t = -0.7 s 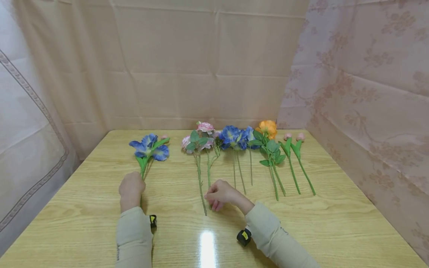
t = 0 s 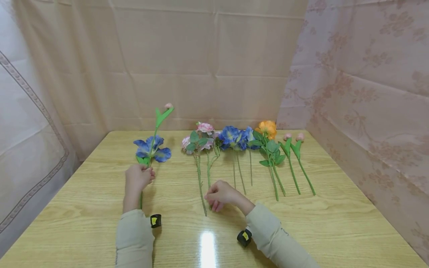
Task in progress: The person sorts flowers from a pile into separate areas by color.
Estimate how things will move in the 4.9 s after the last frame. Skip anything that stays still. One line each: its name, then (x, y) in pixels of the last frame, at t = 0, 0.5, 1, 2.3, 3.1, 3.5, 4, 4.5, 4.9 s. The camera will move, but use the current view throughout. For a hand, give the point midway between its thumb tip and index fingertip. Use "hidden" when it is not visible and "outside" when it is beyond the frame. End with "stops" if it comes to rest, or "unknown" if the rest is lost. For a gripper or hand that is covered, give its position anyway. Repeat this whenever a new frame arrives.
pink tulip: (154, 141) (169, 121) (175, 132) (235, 137) (288, 149) (289, 158) (288, 160) stops
left hand: (153, 170) (183, 168) (203, 180) (212, 199) (210, 203) (210, 203) (210, 204) (209, 203) (206, 199)
right hand: (206, 199) (203, 196) (199, 187) (235, 170) (287, 169) (291, 174) (293, 180) (294, 181) (288, 178)

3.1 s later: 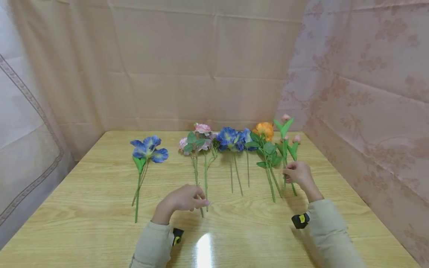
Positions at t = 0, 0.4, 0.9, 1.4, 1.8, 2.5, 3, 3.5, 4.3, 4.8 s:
pink tulip: (285, 150) (286, 159) (285, 161) stops
blue iris: (147, 159) (147, 159) (147, 159) (147, 159) (147, 159) (147, 159) (147, 159) (149, 160) (148, 147) (157, 137)
left hand: (208, 204) (208, 204) (207, 205) (207, 204) (203, 200) (159, 177) (140, 189) (136, 185) (140, 183) (159, 176)
right hand: (284, 171) (288, 175) (290, 181) (291, 182) (285, 179) (271, 181) (268, 182) (266, 183) (265, 184) (263, 186)

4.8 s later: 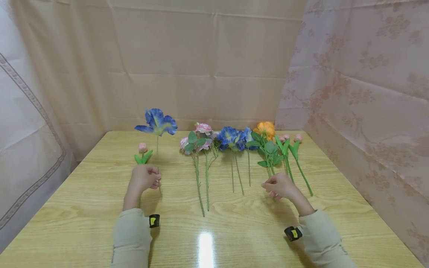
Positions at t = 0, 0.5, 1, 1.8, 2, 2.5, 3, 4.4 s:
blue iris: (158, 137) (174, 132) (194, 135) (211, 140) (212, 141) (216, 142) (224, 140) (240, 139)
left hand: (160, 176) (180, 176) (198, 180) (216, 186) (218, 187) stops
right hand: (264, 186) (256, 189) (245, 192) (225, 195) (222, 194) (221, 195) (228, 190) (247, 175)

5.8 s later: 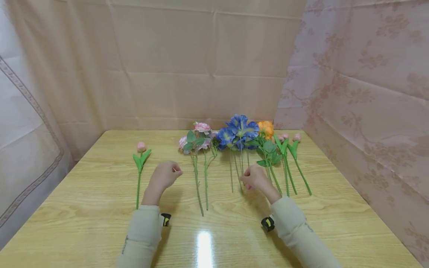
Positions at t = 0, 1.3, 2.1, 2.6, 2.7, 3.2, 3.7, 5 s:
pink tulip: (139, 178) (139, 175) (145, 174) (149, 172) (150, 172) (168, 166) (183, 164) (216, 166)
left hand: (181, 173) (137, 182) unknown
right hand: (242, 180) (238, 186) (237, 187) (237, 188) (237, 189) (236, 190) (233, 192) (220, 197)

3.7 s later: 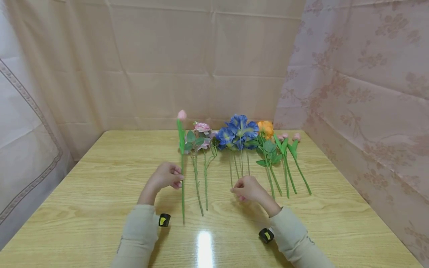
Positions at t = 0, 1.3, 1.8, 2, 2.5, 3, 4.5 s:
pink tulip: (182, 165) (215, 166) (220, 166) (220, 167) (227, 164) (241, 159) (288, 156)
left hand: (183, 176) (216, 185) (221, 185) (223, 184) (224, 185) (223, 186) (223, 189)
right hand: (233, 192) (220, 197) (220, 192) (222, 191) (229, 186) (242, 180) (288, 169)

